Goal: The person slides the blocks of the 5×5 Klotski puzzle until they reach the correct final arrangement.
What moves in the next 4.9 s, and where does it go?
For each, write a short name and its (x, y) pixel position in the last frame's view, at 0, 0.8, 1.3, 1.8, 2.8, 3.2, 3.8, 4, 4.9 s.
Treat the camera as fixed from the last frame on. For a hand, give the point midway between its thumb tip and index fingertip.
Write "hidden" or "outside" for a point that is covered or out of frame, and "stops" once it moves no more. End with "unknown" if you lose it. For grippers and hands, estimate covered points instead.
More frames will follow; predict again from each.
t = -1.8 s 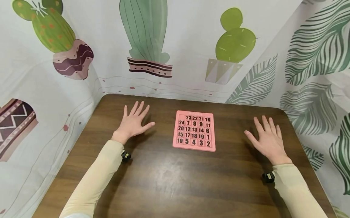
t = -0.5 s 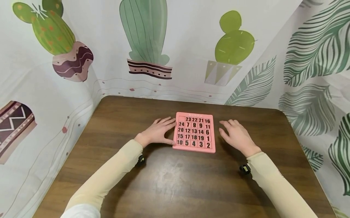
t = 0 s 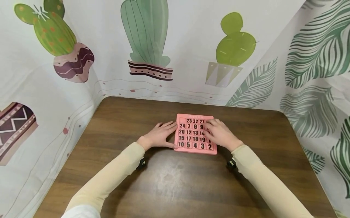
right hand: (204, 128) (188, 127) (198, 125) (197, 127) (205, 126) (201, 127) (197, 126) (206, 125) (207, 128)

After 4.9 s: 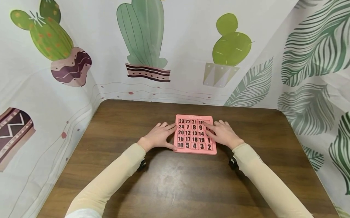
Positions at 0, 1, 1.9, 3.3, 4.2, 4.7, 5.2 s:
right hand: (205, 129) (212, 135) (211, 130) (212, 135) (214, 146) (214, 141) (215, 150)

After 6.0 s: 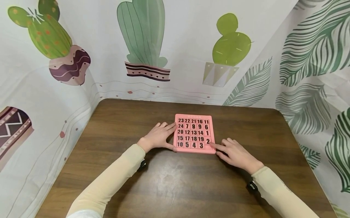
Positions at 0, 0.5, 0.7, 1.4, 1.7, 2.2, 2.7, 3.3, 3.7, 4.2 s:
pink tile number 3: (201, 145) (201, 145) (201, 145) (207, 145) (209, 145) hidden hidden (209, 147) hidden hidden
pink tile number 4: (194, 145) (194, 145) (194, 145) (194, 145) (194, 145) (194, 145) (196, 146) (201, 147) (201, 146) hidden
right hand: (214, 150) (213, 147) (209, 150) (211, 154) (213, 154) (201, 152) (200, 154) (206, 154) (201, 154) (191, 154)

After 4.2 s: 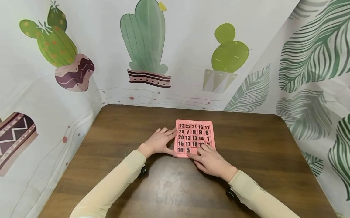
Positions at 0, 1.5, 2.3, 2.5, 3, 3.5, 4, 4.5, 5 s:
pink tile number 5: (188, 150) hidden (195, 151) stops
pink tile number 10: (180, 150) (181, 150) (188, 150) stops
right hand: (191, 159) (184, 158) (191, 156) (187, 151) (185, 149) (185, 154) (185, 148) (186, 140) (186, 140)

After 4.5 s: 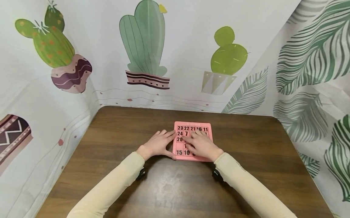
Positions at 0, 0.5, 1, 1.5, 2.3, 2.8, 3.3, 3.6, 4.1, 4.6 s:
right hand: (185, 142) (185, 142) (184, 145) (185, 149) (184, 136) (184, 136) (185, 139) (185, 142) (185, 138) (184, 129)

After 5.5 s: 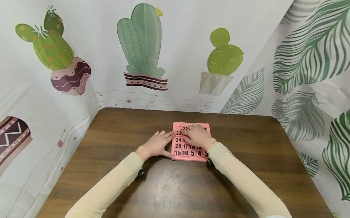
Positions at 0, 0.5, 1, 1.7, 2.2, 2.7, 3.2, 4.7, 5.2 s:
right hand: (182, 134) (186, 134) (188, 135) (182, 135) (190, 133) (193, 134) (189, 134) (196, 135) (198, 132)

